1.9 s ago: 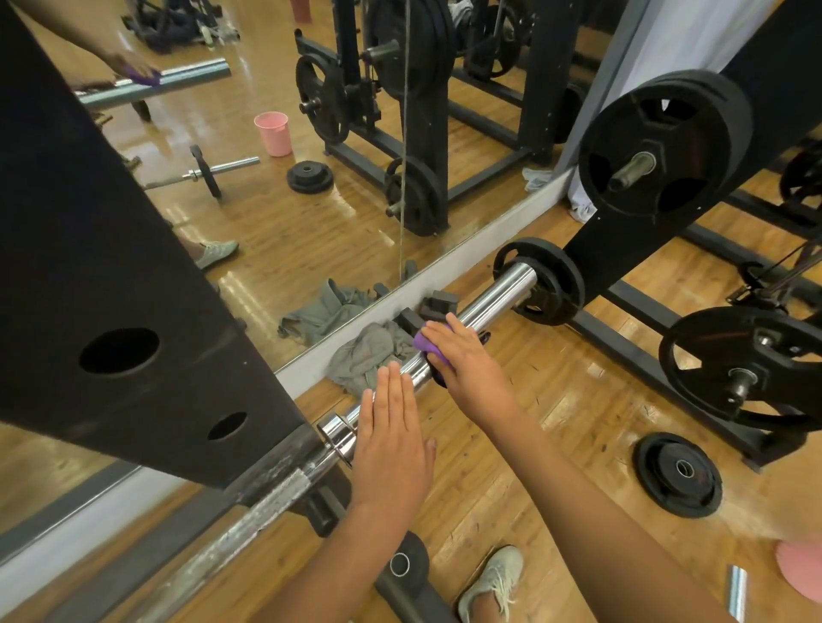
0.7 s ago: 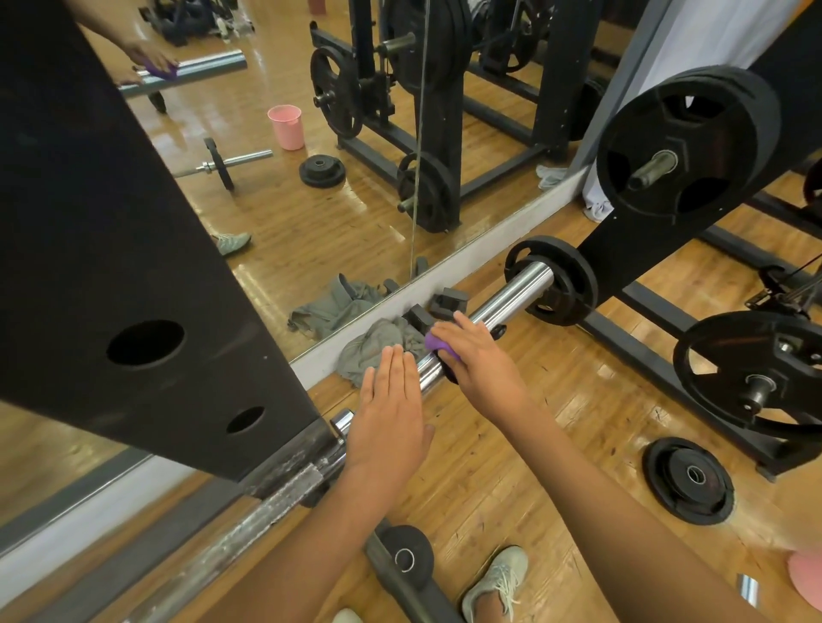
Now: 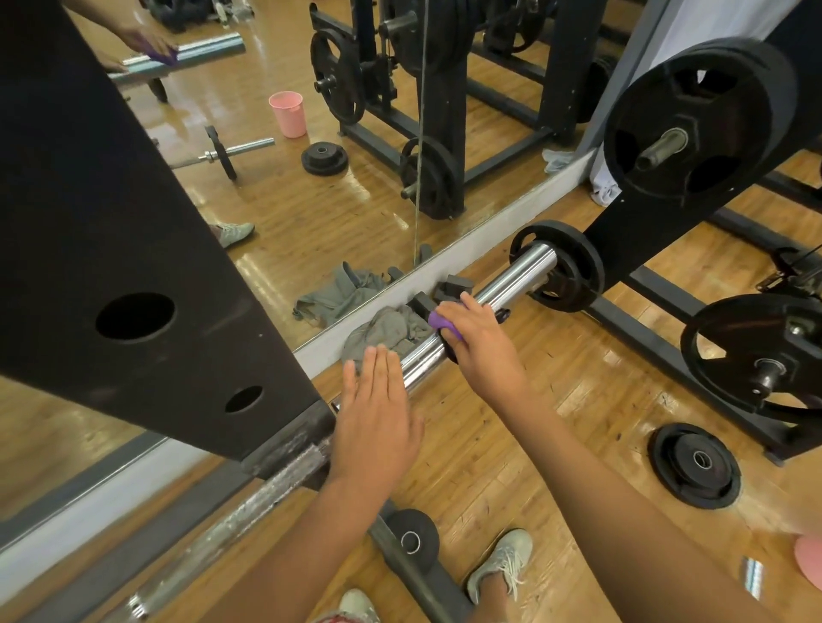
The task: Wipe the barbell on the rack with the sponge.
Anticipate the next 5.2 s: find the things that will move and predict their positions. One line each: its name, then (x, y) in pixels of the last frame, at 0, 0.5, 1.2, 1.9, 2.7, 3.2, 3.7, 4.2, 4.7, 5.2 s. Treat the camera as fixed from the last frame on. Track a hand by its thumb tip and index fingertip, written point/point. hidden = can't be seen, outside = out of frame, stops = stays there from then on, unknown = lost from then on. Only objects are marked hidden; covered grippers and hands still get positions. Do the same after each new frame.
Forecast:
purple sponge: (444, 325) (438, 330) (443, 326) (440, 334) (438, 331) (423, 345) (415, 349) (406, 359) (407, 360) (423, 349)
long silver barbell: (319, 453) (320, 452) (315, 455) (318, 454) (313, 460) (307, 464) (300, 466) (301, 470) (312, 467) (315, 460)
left hand: (427, 405)/(390, 344) (429, 409)/(394, 341) (420, 425)/(390, 360) (405, 412)/(376, 357) (410, 422)/(387, 357) (346, 444)/(366, 372) (351, 475)/(352, 416) (357, 482)/(354, 423) (304, 529)/(293, 481) (366, 446)/(350, 392)
right hand: (446, 330)/(437, 312) (440, 335)/(433, 316) (447, 331)/(439, 309) (443, 342)/(434, 317) (440, 336)/(431, 315) (427, 350)/(419, 326) (418, 355)/(411, 339) (409, 366)/(401, 348) (407, 360)/(396, 354) (429, 354)/(418, 337)

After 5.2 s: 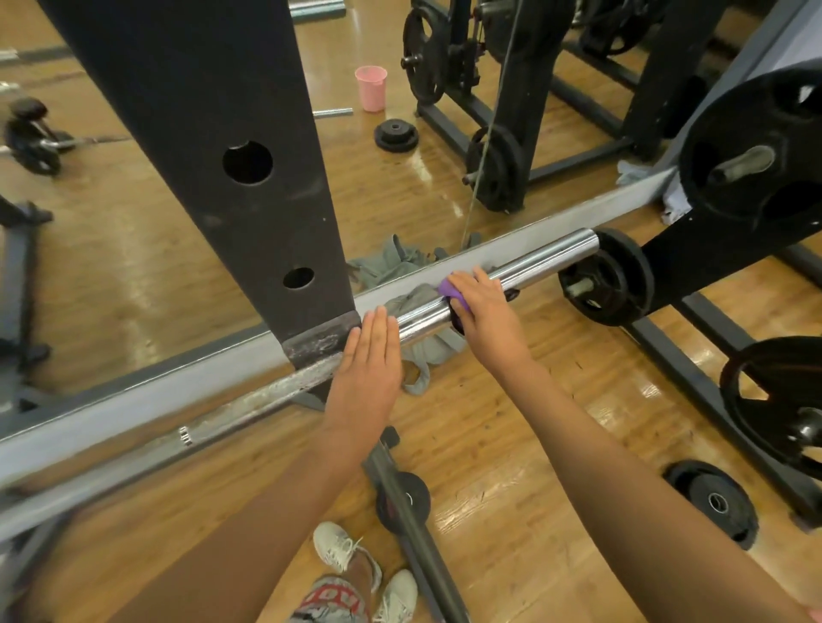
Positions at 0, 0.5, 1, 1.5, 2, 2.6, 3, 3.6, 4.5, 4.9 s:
purple sponge: (452, 294) (450, 292) (437, 300) (424, 309) (408, 319) (410, 315) (411, 316) (409, 315) (397, 322) (392, 312)
left hand: (384, 366)/(380, 313) (387, 336)/(398, 290) (387, 346)/(399, 292) (387, 358)/(400, 311) (385, 392)/(370, 340) (288, 407)/(269, 377) (285, 398)/(277, 379) (403, 378)/(390, 332) (384, 400)/(373, 341) (390, 383)/(374, 323)
right hand: (456, 299)/(450, 284) (453, 294)/(443, 280) (440, 300)/(434, 289) (428, 312)/(422, 297) (412, 326)/(407, 300) (415, 322)/(409, 298) (416, 319)/(407, 297) (413, 321)/(408, 297) (403, 334)/(397, 306) (394, 314)/(389, 304)

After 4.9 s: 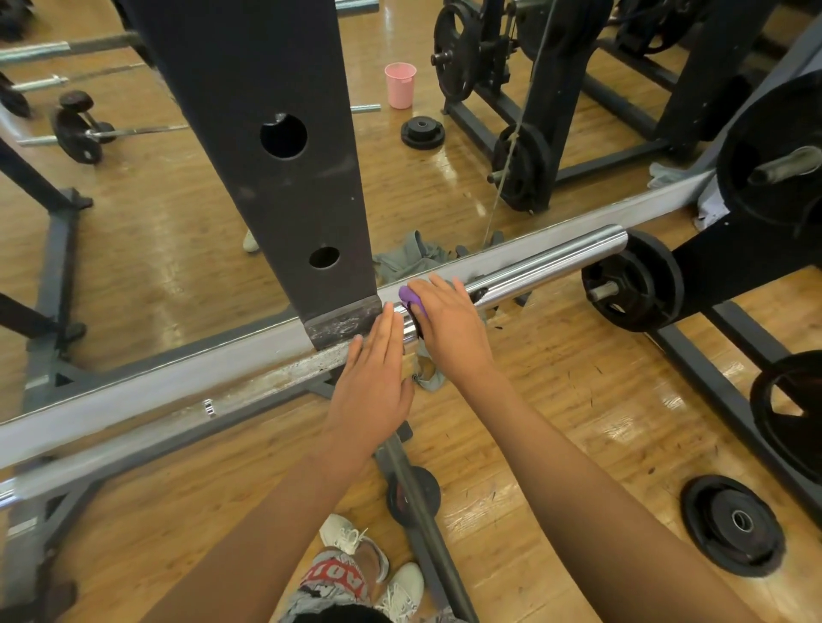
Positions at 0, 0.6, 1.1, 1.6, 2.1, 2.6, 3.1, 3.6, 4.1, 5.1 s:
purple sponge: (412, 299) (418, 312) (418, 312) (418, 309) (435, 299) (395, 311) (403, 317) (401, 314) (408, 327) (399, 312)
left hand: (407, 369)/(394, 308) (403, 389)/(396, 326) (404, 390)/(398, 329) (408, 385)/(400, 326) (409, 382)/(394, 325) (353, 401)/(343, 350) (355, 403)/(343, 349) (354, 399)/(343, 348) (381, 381)/(374, 333) (379, 381)/(371, 340)
right hand: (415, 301)/(409, 292) (423, 325)/(422, 296) (421, 323)/(418, 296) (425, 318)/(416, 297) (438, 302)/(429, 289) (398, 320)/(389, 300) (407, 331)/(405, 297) (404, 331)/(408, 296) (414, 347)/(419, 310) (407, 319)/(400, 295)

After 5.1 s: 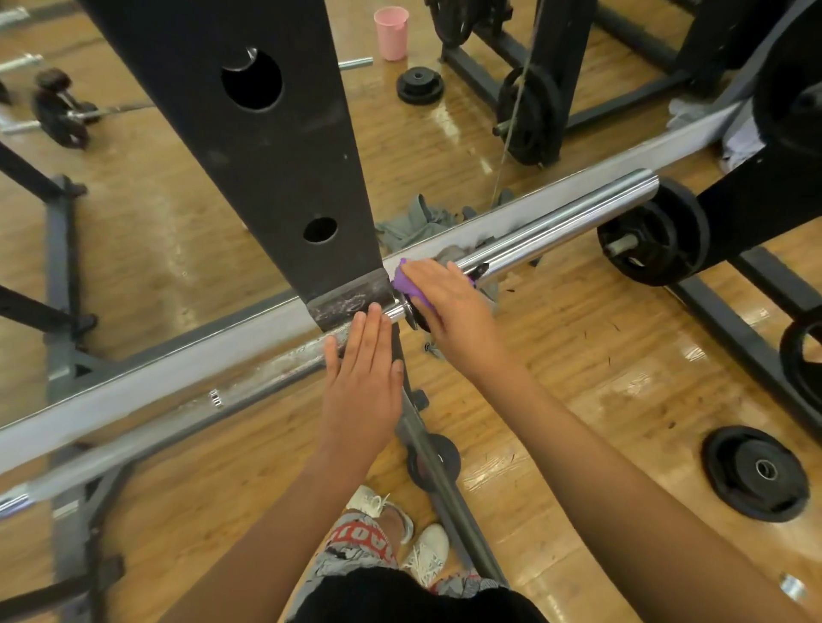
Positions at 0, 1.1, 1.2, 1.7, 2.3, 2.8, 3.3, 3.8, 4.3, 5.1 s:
purple sponge: (408, 285) (411, 313) (415, 313) (369, 322) (362, 329) (365, 324) (348, 337) (357, 332) (358, 330) (331, 352)
long silver barbell: (362, 328) (362, 327) (361, 328) (342, 337) (334, 342) (329, 343) (317, 348) (319, 347) (316, 348) (306, 356)
left hand: (392, 361)/(380, 317) (387, 367)/(374, 321) (361, 381)/(346, 335) (298, 403)/(284, 350) (297, 429)/(286, 354) (287, 427)/(285, 356) (288, 423)/(284, 355) (285, 426)/(283, 357) (279, 401)/(262, 350) (256, 387)/(245, 352)
right hand: (417, 292)/(408, 267) (415, 338)/(420, 297) (419, 341)/(429, 296) (376, 344)/(377, 306) (376, 350)/(371, 308) (381, 353)/(376, 302) (365, 361)/(352, 307) (383, 358)/(368, 306) (384, 355)/(366, 304) (356, 371)/(329, 318)

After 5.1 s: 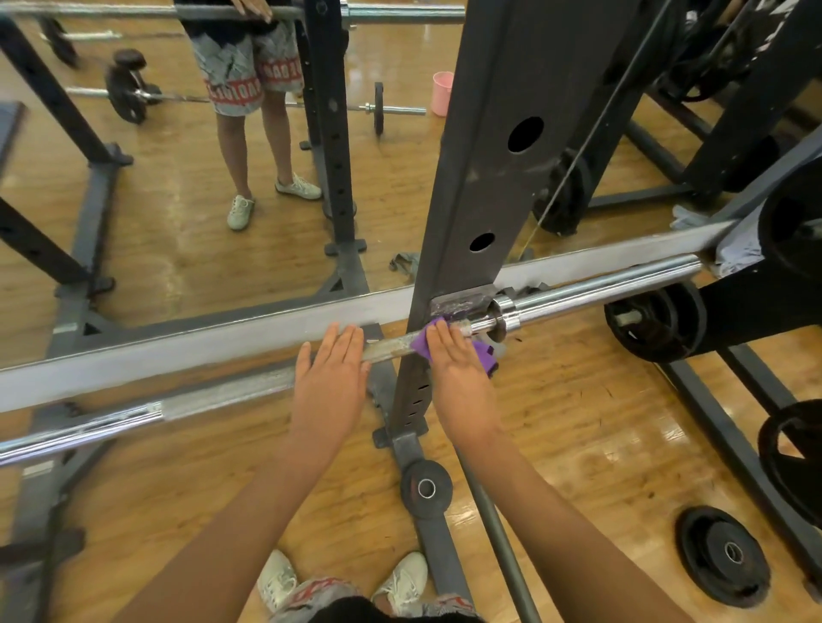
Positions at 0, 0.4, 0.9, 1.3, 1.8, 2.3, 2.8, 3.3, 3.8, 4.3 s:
purple sponge: (434, 344) (471, 331) (469, 334) (449, 341) (423, 346) (436, 341) (418, 344) (399, 347) (408, 343) (405, 342)
long silver barbell: (408, 344) (429, 338) (432, 337) (410, 341) (396, 347) (403, 346) (392, 349) (379, 350) stops
right hand: (451, 366)/(440, 315) (487, 358)/(484, 314) (463, 358)/(486, 322) (433, 364)/(465, 330) (411, 361)/(446, 341) (424, 355)/(458, 337) (421, 374)/(430, 336) (433, 381)/(406, 330) (436, 370)/(413, 321) (431, 369)/(411, 320)

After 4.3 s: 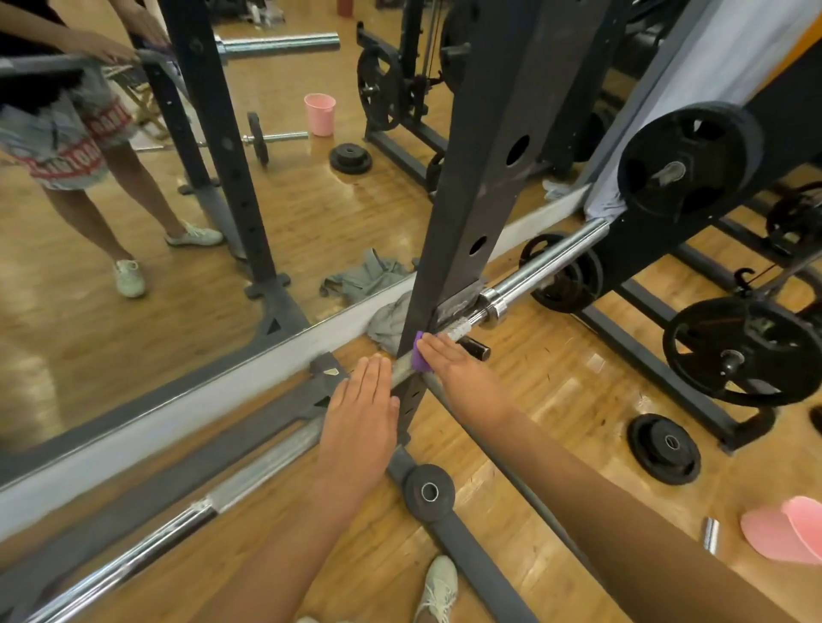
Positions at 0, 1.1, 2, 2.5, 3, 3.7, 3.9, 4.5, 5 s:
purple sponge: (421, 353) (432, 348) (439, 350) (439, 351) (429, 356) (408, 374) (435, 349) (396, 361) (408, 361)
long silver barbell: (403, 367) (413, 362) (415, 363) (408, 367) (399, 372) (392, 379) (402, 369) (381, 383) (385, 383)
left hand: (390, 397)/(379, 367) (383, 418)/(385, 367) (368, 412)/(401, 363) (343, 437)/(373, 396) (349, 441)/(369, 398) (348, 429)/(366, 390) (339, 432)/(347, 393) (355, 458)/(343, 403) (350, 451)/(344, 399)
right hand: (453, 370)/(421, 332) (446, 379)/(448, 332) (431, 370)/(456, 342) (429, 367)/(457, 345) (418, 374)/(447, 349) (405, 399)/(431, 364) (429, 372)/(448, 336) (425, 387)/(396, 348) (427, 387)/(399, 344)

